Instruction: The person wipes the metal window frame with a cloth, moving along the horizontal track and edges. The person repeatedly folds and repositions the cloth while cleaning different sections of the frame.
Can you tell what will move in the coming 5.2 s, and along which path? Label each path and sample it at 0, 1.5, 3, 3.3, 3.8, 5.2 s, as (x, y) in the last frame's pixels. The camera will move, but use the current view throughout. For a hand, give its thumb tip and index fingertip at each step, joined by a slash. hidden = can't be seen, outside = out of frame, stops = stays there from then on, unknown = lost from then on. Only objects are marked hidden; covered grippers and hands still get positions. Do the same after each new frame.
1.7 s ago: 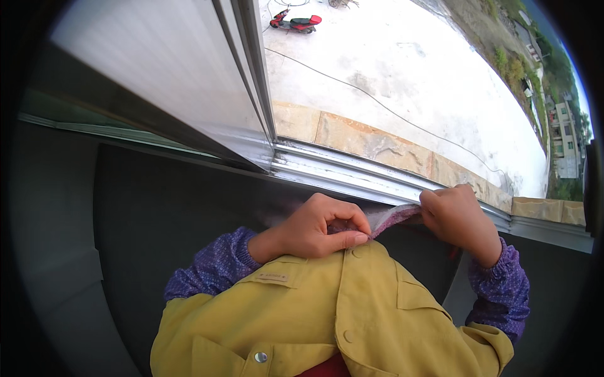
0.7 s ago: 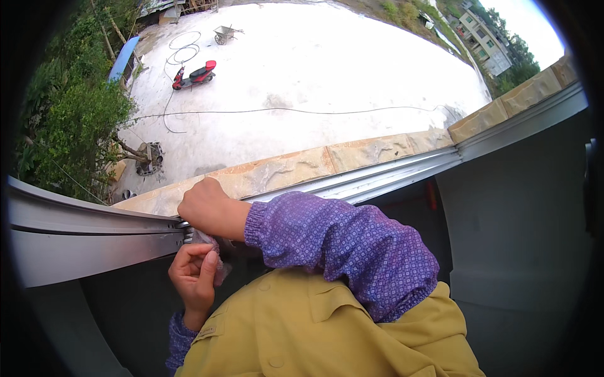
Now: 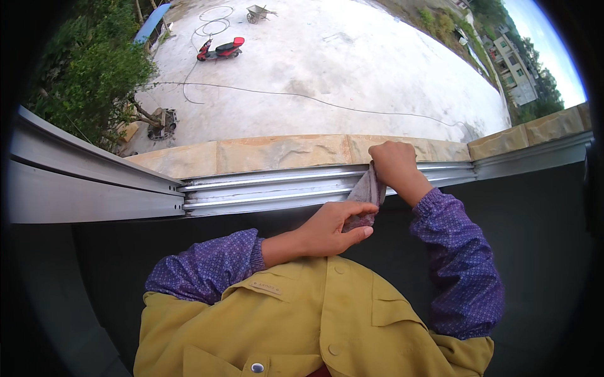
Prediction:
pink and grey cloth: (365, 193) (406, 200) (387, 205) (381, 208) (335, 209) (358, 199)
left hand: (368, 230)/(376, 209) (390, 244)/(395, 226) (377, 247)/(372, 240) (368, 245)/(366, 234) (337, 261)/(334, 252) (351, 241)/(353, 232)
right hand: (380, 160)/(380, 160) (419, 173)/(424, 157) (400, 170)/(401, 156) (392, 176)/(389, 153) (343, 181)/(343, 156) (362, 165)/(359, 160)

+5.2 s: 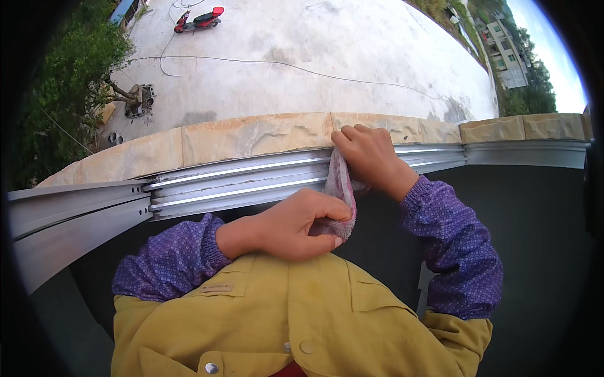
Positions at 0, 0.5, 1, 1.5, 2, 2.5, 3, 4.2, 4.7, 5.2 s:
pink and grey cloth: (341, 188) (382, 179) (323, 191) (389, 182) (362, 184) (430, 175) (432, 174) (433, 173) (443, 168) (451, 181)
left hand: (333, 242)/(335, 231) (375, 229)/(380, 213) (328, 257)/(338, 244) (385, 234)/(385, 222) (376, 241)/(372, 233) (435, 213)/(435, 201) (437, 211)/(437, 199) (442, 207)/(439, 199) (457, 202)/(453, 193) (453, 212)/(448, 207)
right hand: (346, 147)/(342, 142) (394, 143)/(392, 138) (318, 151)/(315, 146) (400, 143)/(399, 141) (364, 147)/(361, 145) (436, 145)/(436, 146) (436, 147)/(435, 147) (435, 145)/(434, 144) (444, 138)/(443, 139) (452, 156)/(453, 155)

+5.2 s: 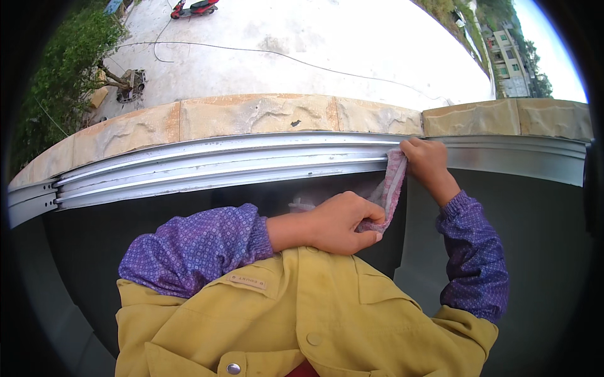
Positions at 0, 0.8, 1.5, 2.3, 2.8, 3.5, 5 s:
pink and grey cloth: (391, 188) (313, 186) (297, 179) (237, 172) (208, 183) (170, 210) (155, 197)
left hand: (375, 239)/(372, 229) (333, 257)/(330, 252) (312, 260)/(312, 256) (274, 246)/(278, 244) (244, 264)/(250, 256) (169, 266)/(177, 222) (144, 268)/(168, 251)
right hand: (406, 153)/(406, 152) (336, 140)/(332, 137) (320, 148)/(313, 142) (256, 148)/(242, 146) (221, 140)/(210, 141) (170, 140)/(162, 141) (157, 139)/(154, 137)

